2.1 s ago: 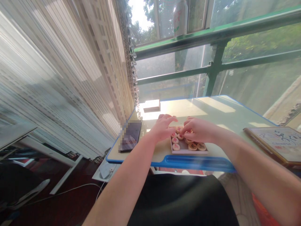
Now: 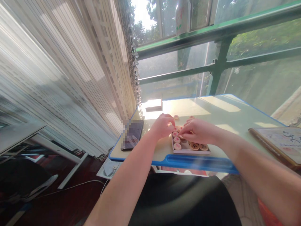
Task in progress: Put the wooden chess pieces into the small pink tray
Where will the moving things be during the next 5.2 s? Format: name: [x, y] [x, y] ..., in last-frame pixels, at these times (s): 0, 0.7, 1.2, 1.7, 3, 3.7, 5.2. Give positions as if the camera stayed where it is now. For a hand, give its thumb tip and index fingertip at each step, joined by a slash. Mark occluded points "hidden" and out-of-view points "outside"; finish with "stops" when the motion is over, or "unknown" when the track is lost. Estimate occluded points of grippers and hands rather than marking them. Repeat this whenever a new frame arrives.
left hand: [171, 126]/[175, 129] [171, 126]/[174, 128] [171, 126]/[174, 126] [170, 126]/[174, 127] [161, 116]/[165, 116] [164, 126]/[167, 121] [167, 124]/[164, 121]
right hand: [182, 135]/[181, 140] [183, 138]/[179, 141] [182, 140]/[181, 142] [184, 139]/[183, 141] [193, 120]/[187, 118] [199, 120]/[193, 118] [198, 116]/[197, 115]

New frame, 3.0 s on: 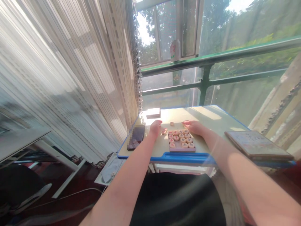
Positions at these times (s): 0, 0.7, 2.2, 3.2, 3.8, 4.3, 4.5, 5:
left hand: [160, 123]/[164, 123] [163, 130]/[165, 127] [165, 129]/[163, 126] [177, 135]/[177, 132] [174, 133]/[177, 130] [176, 133]/[177, 129] [175, 132]/[177, 129] [170, 132]/[175, 129]
right hand: [185, 126]/[181, 124] [190, 126]/[186, 124] [188, 122]/[188, 121] [179, 134]/[178, 131] [179, 135]/[179, 132] [178, 135]/[178, 131] [179, 134]/[177, 130] [177, 136]/[179, 134]

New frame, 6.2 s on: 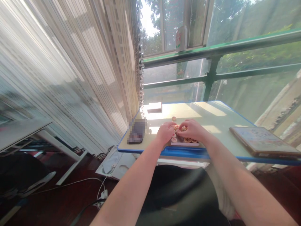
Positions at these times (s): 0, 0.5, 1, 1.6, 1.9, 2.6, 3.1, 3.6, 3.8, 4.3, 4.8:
left hand: [172, 127]/[177, 125] [171, 126]/[176, 125] [170, 126]/[175, 125] [170, 126]/[174, 124] [173, 128]/[178, 129] [173, 128]/[177, 128] [166, 125]/[169, 123] [167, 124]/[171, 123] [162, 123]/[167, 119] [158, 120]/[161, 119] [164, 105]/[168, 111]
right hand: [178, 132]/[179, 131] [178, 132]/[180, 132] [178, 132]/[180, 130] [185, 125]/[183, 126] [182, 128]/[180, 129] [181, 130]/[179, 131] [195, 120]/[190, 125] [192, 122]/[190, 128] [192, 122]/[190, 128] [193, 117]/[190, 121] [182, 106]/[180, 109]

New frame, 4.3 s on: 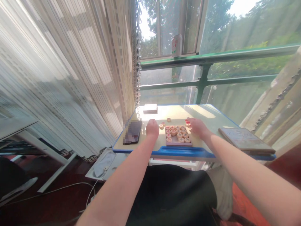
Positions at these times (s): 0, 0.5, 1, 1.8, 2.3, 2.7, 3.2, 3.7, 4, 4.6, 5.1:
round wooden chess piece: [169, 120] [169, 120] [169, 120] [169, 120] [171, 120] [171, 120] [171, 120] [172, 116] [172, 115] [173, 114] [179, 116]
left hand: [154, 121]/[157, 120] [160, 107]/[163, 112] [164, 109]/[166, 112] [165, 116]/[168, 114] [171, 120]/[171, 120] [172, 121]/[172, 121] [172, 121]/[172, 121] [173, 117]/[171, 113] [173, 116]/[171, 109] [174, 116]/[173, 111] [173, 110]/[171, 109]
right hand: [187, 118]/[184, 123] [177, 109]/[174, 111] [172, 111]/[172, 111] [172, 116]/[170, 116] [180, 119]/[179, 118] [185, 125]/[184, 124] [181, 122]/[177, 121] [176, 118]/[173, 113] [175, 117]/[173, 115] [175, 116]/[174, 115] [179, 117]/[178, 117]

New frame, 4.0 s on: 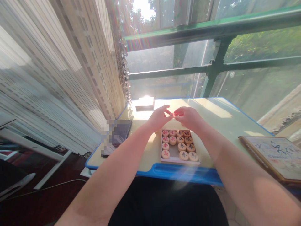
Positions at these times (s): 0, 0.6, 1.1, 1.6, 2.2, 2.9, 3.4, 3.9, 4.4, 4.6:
round wooden chess piece: [173, 116] [173, 115] [183, 119] hidden hidden hidden hidden hidden [187, 128] [186, 127]
left hand: [173, 117]/[171, 106] [175, 117]/[174, 109] [174, 109]/[171, 107] [164, 121]/[167, 119] [160, 128]/[164, 126] [165, 133]/[169, 135] [165, 133]/[168, 135] [163, 131]/[166, 131] [167, 132]/[169, 133] [171, 134]/[174, 130]
right hand: [177, 117]/[174, 114] [177, 116]/[175, 115] [182, 120]/[181, 120] [185, 142]/[184, 140] [196, 143]/[190, 138] [191, 149]/[191, 145] [192, 147]/[195, 139] [176, 132]/[176, 127] [185, 127]/[186, 121] [186, 128]/[187, 124]

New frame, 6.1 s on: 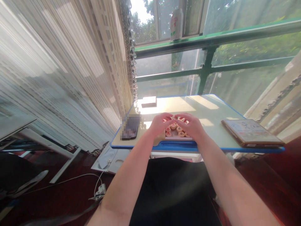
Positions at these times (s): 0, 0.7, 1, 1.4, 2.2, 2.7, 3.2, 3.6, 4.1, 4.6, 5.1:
round wooden chess piece: [174, 118] [173, 129] [173, 131] stops
left hand: [175, 121]/[173, 118] [169, 125]/[170, 118] [168, 128]/[171, 120] [168, 126]/[171, 120] [165, 122]/[169, 118] [166, 122]/[169, 118] [167, 122]/[170, 118] [166, 122]/[170, 119] [166, 123]/[170, 119] [167, 120]/[170, 120] [161, 114]/[165, 117]
right hand: [176, 120]/[174, 118] [174, 130]/[172, 128] [175, 133]/[173, 132] [175, 133]/[172, 134] [178, 128]/[175, 129] [181, 128]/[178, 129] [183, 125]/[179, 127] [177, 132]/[174, 135] [182, 128]/[177, 130] [191, 121]/[185, 121] [186, 108]/[181, 108]

